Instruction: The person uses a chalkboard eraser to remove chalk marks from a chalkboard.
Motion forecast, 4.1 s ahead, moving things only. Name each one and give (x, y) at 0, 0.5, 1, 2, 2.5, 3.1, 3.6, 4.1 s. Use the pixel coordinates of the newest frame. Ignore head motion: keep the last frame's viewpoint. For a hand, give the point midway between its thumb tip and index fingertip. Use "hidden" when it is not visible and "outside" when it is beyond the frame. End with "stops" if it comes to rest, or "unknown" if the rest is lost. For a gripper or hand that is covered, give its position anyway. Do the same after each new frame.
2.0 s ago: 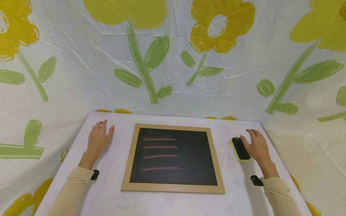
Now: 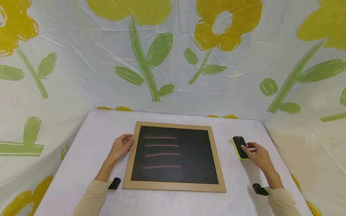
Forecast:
yellow and black chalkboard eraser: (241, 148) (240, 148) (240, 147) (238, 141) (236, 140) (232, 138) (226, 136) (219, 133)
right hand: (250, 146) (249, 147) (250, 145) (247, 141) (243, 140) (238, 138) (232, 137) (225, 134)

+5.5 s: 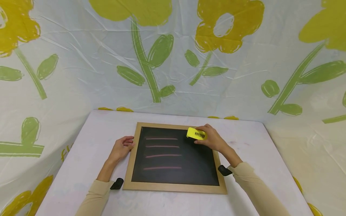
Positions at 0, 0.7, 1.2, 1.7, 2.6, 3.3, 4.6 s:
yellow and black chalkboard eraser: (196, 134) (188, 137) (187, 139) (184, 138) (175, 138) (166, 137) (151, 138)
right hand: (201, 136) (193, 139) (192, 141) (189, 141) (180, 140) (171, 140) (156, 140)

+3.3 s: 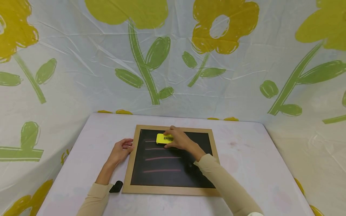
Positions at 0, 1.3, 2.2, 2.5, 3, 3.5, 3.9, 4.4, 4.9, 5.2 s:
yellow and black chalkboard eraser: (165, 139) (150, 140) (166, 140) (173, 140) (182, 140) (187, 140) (189, 143) (191, 147) (190, 149) (187, 148)
right hand: (170, 141) (155, 142) (171, 142) (177, 142) (187, 143) (191, 142) (193, 144) (195, 148) (194, 150) (191, 150)

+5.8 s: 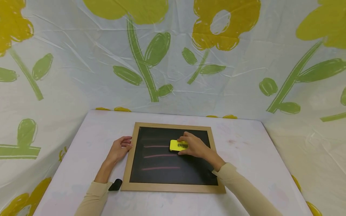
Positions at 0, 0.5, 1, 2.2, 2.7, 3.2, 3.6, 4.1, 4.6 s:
yellow and black chalkboard eraser: (179, 146) (172, 145) (163, 145) (150, 145) (161, 145) (173, 145) (181, 146) (185, 146) (189, 149)
right hand: (183, 148) (177, 147) (168, 147) (154, 147) (166, 147) (177, 148) (185, 148) (190, 149) (194, 151)

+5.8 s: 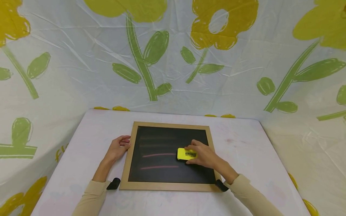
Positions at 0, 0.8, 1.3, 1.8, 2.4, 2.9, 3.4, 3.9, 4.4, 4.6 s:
yellow and black chalkboard eraser: (187, 155) (176, 153) (169, 152) (161, 152) (150, 153) (148, 154) (159, 153) (170, 153) (178, 153) (181, 153)
right hand: (191, 157) (180, 155) (173, 155) (165, 154) (155, 155) (152, 156) (163, 155) (174, 155) (182, 156) (185, 156)

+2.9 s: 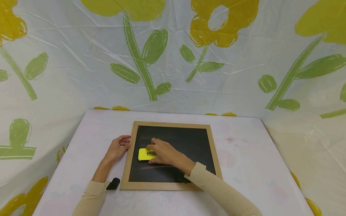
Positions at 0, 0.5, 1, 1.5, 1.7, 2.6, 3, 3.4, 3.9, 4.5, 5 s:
yellow and black chalkboard eraser: (148, 155) (159, 154) (170, 153) (179, 153) (182, 154) (187, 159) (190, 164) (191, 167) (186, 166) (177, 165) (167, 164)
right hand: (153, 157) (163, 156) (175, 155) (183, 156) (186, 156) (192, 161) (194, 167) (194, 170) (190, 169) (181, 168) (171, 167)

